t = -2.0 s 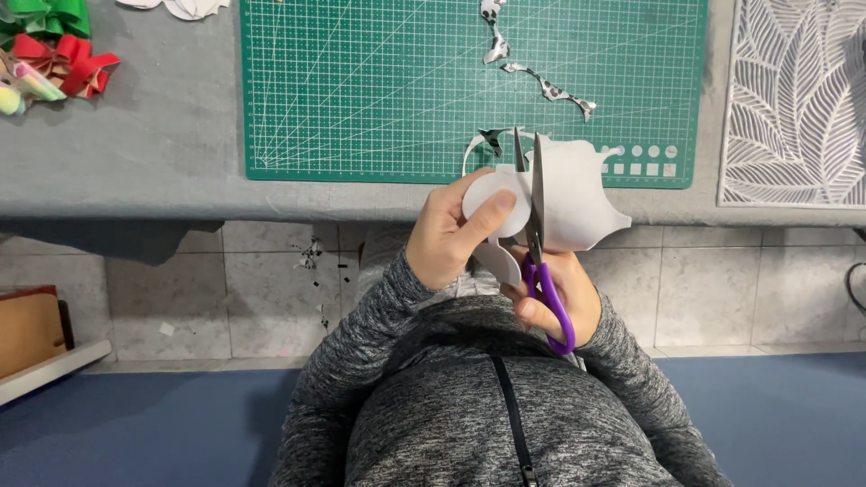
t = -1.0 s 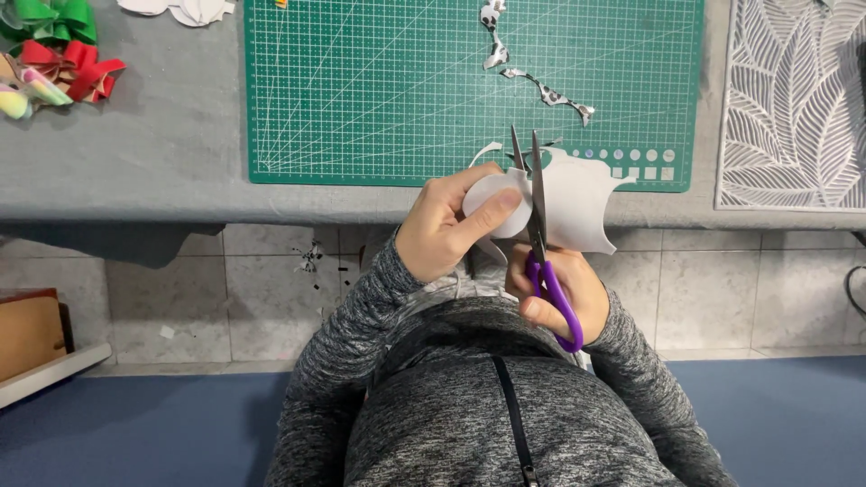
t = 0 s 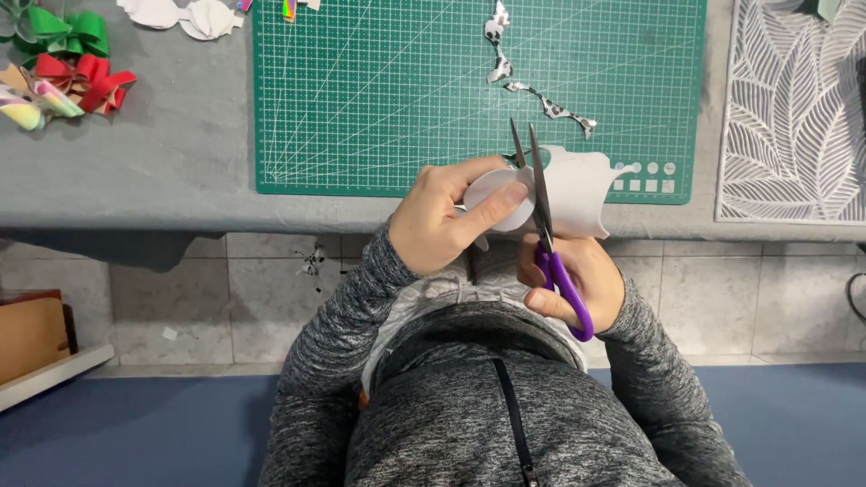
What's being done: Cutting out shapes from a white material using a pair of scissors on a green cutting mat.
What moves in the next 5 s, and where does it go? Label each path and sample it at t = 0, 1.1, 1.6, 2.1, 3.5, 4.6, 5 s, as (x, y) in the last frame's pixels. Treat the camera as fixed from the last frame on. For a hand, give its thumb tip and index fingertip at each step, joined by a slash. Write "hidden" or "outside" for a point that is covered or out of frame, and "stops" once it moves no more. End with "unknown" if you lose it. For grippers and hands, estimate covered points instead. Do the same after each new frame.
purple-handled scissors: (544, 230) (560, 221) (560, 221) (559, 217) (572, 194) (593, 197) (595, 199)
white two-lobed bow cutout: (498, 206) (515, 201) (514, 206) (522, 202) (353, 140) (206, 31) (208, 28)
irregular white sheet with patterned back: (575, 193) (590, 182) (593, 182) (582, 169) (522, 155) stops
left hand: (520, 194)/(518, 198) (537, 190)/(541, 189) (533, 198)/(538, 190) (540, 184)/(545, 186) (349, 118)/(354, 117) (163, 7)/outside (159, 2)/(133, 13)
right hand: (525, 302)/(550, 285) (542, 302)/(566, 272) (547, 299)/(579, 268) (537, 293)/(557, 268) (545, 255)/(546, 247) (563, 259)/(561, 249) (564, 260)/(563, 250)

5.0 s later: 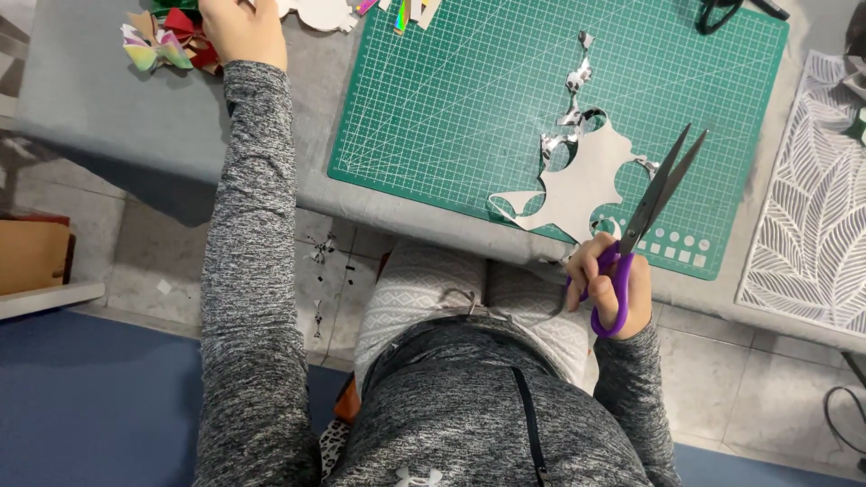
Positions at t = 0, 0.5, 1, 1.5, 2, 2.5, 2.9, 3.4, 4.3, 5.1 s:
purple-handled scissors: (633, 234) (656, 226) (684, 239) (687, 196) (686, 163) (568, 293) (569, 249) (571, 243) (572, 241) (599, 228)
irregular white sheet with patterned back: (583, 180) (583, 180) (580, 179) (609, 152) (587, 142) (586, 126) (589, 140) (595, 141) (599, 146) (578, 168)
left hand: outside (464, 81)/(451, 47) (581, 167)/(564, 120) (598, 135)/(576, 117) (566, 191)/(528, 166) (565, 177)/(552, 144) (572, 193)/(542, 160) (575, 195)/(549, 154) (578, 188)/(548, 159) (594, 212)/(581, 198)
right hand: (597, 284)/(589, 278) (616, 266)/(609, 266) (629, 263)/(628, 269) (608, 210)/(637, 223) (600, 192)/(638, 197) (549, 346)/(555, 322) (534, 306)/(548, 279) (533, 299)/(552, 273) (532, 296)/(556, 281) (552, 286)/(528, 243)

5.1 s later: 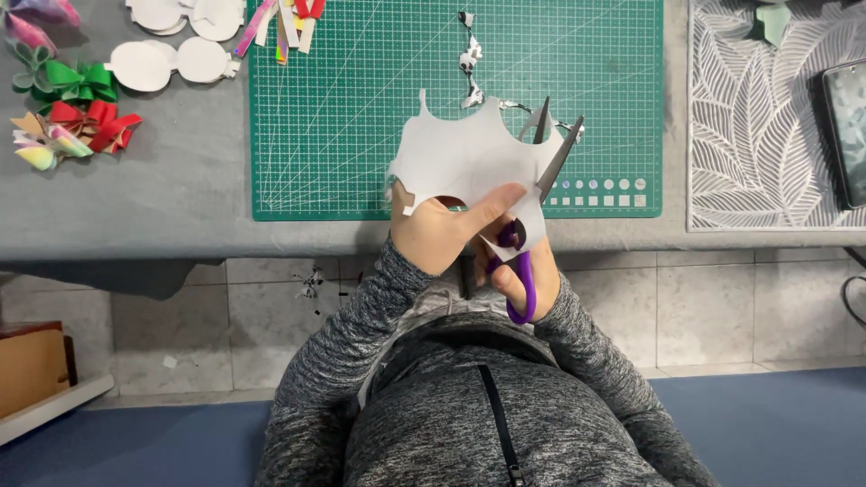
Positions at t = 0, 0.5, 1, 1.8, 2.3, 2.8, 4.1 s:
purple-handled scissors: (533, 207) (533, 208) (530, 214) (527, 220) (529, 216) (528, 224) (533, 224)
irregular white sheet with patterned back: (471, 165) (470, 163) (467, 152) (462, 152) (467, 149) (467, 148) (481, 140)
left hand: (515, 196)/(504, 184) (511, 196)/(501, 172) (502, 190)/(493, 170) (498, 192)/(467, 97) (504, 192)/(485, 129) (499, 193)/(484, 124) (505, 188)/(471, 162)
right hand: (497, 278)/(475, 236) (501, 279)/(496, 256) (494, 278)/(499, 264) (501, 282)/(504, 269) (499, 280)/(496, 259) (505, 288)/(519, 274) (511, 293)/(530, 280)

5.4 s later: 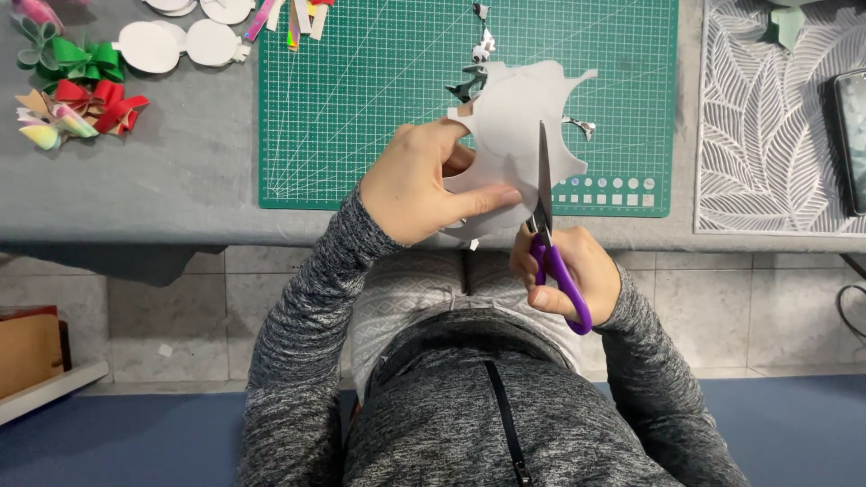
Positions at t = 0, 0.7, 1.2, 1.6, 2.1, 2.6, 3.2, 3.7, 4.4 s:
irregular white sheet with patterned back: (514, 146) (522, 154) (527, 153) (528, 157) (533, 159) (534, 163) (536, 165) (542, 165) (515, 178)
left hand: (514, 200)/(491, 152) (512, 211)/(506, 123) (516, 205)/(513, 108) (512, 209)/(524, 95) (515, 201)/(534, 83) (512, 208)/(543, 87) (510, 210)/(552, 98) (515, 193)/(558, 105) (513, 209)/(499, 115)
right hand: (529, 300)/(542, 276) (534, 309)/(562, 284) (540, 305)/(554, 272) (540, 302)/(575, 272) (542, 297)/(562, 259) (546, 295)/(577, 260) (551, 298)/(588, 265) (546, 300)/(570, 262) (526, 298)/(527, 278)

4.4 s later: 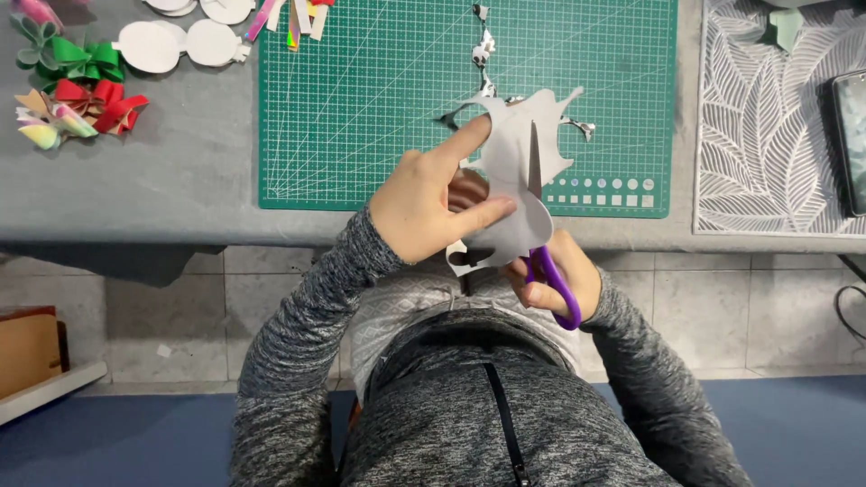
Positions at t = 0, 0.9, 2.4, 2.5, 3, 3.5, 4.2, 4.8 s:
purple-handled scissors: (537, 227) (535, 228) (542, 219) (545, 219) (549, 216) (539, 213) (544, 208) (548, 206)
irregular white sheet with patterned back: (511, 179) (510, 185) (523, 194) (526, 195) (532, 197) (520, 189) (527, 191) (527, 195)
left hand: (510, 210)/(495, 116) (512, 215)/(512, 97) (516, 196)/(505, 204) (516, 198)/(505, 207) (522, 201)/(514, 202) (514, 187)/(510, 184) (526, 180)/(522, 175) (534, 170)/(536, 150)
right hand: (524, 299)/(525, 279) (509, 292)/(508, 268) (514, 287)/(498, 263) (518, 290)/(501, 266) (522, 284)/(502, 269) (501, 282)/(499, 264) (514, 278)/(498, 240) (507, 279)/(499, 242)

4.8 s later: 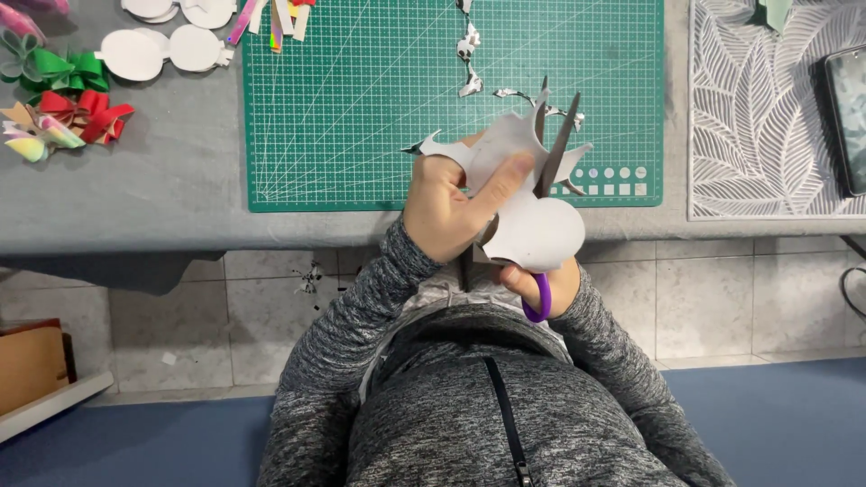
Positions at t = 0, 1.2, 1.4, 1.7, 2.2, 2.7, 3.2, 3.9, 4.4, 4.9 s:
irregular white sheet with patterned back: (518, 189) (520, 196) (520, 196) (520, 196) (523, 198) (520, 195) (508, 179) (507, 179) (511, 170) (514, 174)
left hand: (525, 164)/(526, 144) (532, 173)/(520, 140) (529, 175)/(518, 142) (529, 177)/(494, 185) (533, 180)/(488, 193) (531, 186)/(513, 171) (532, 172)/(506, 175) (530, 188)/(500, 189) (524, 166)/(517, 100) (524, 175)/(527, 45)
right hand: (502, 275)/(494, 238) (511, 283)/(507, 262) (512, 281)/(510, 259) (516, 287)/(514, 235) (523, 287)/(517, 232) (530, 288)/(515, 242) (524, 282)/(532, 259) (527, 286)/(546, 264) (525, 286)/(549, 263) (526, 282)/(543, 253)

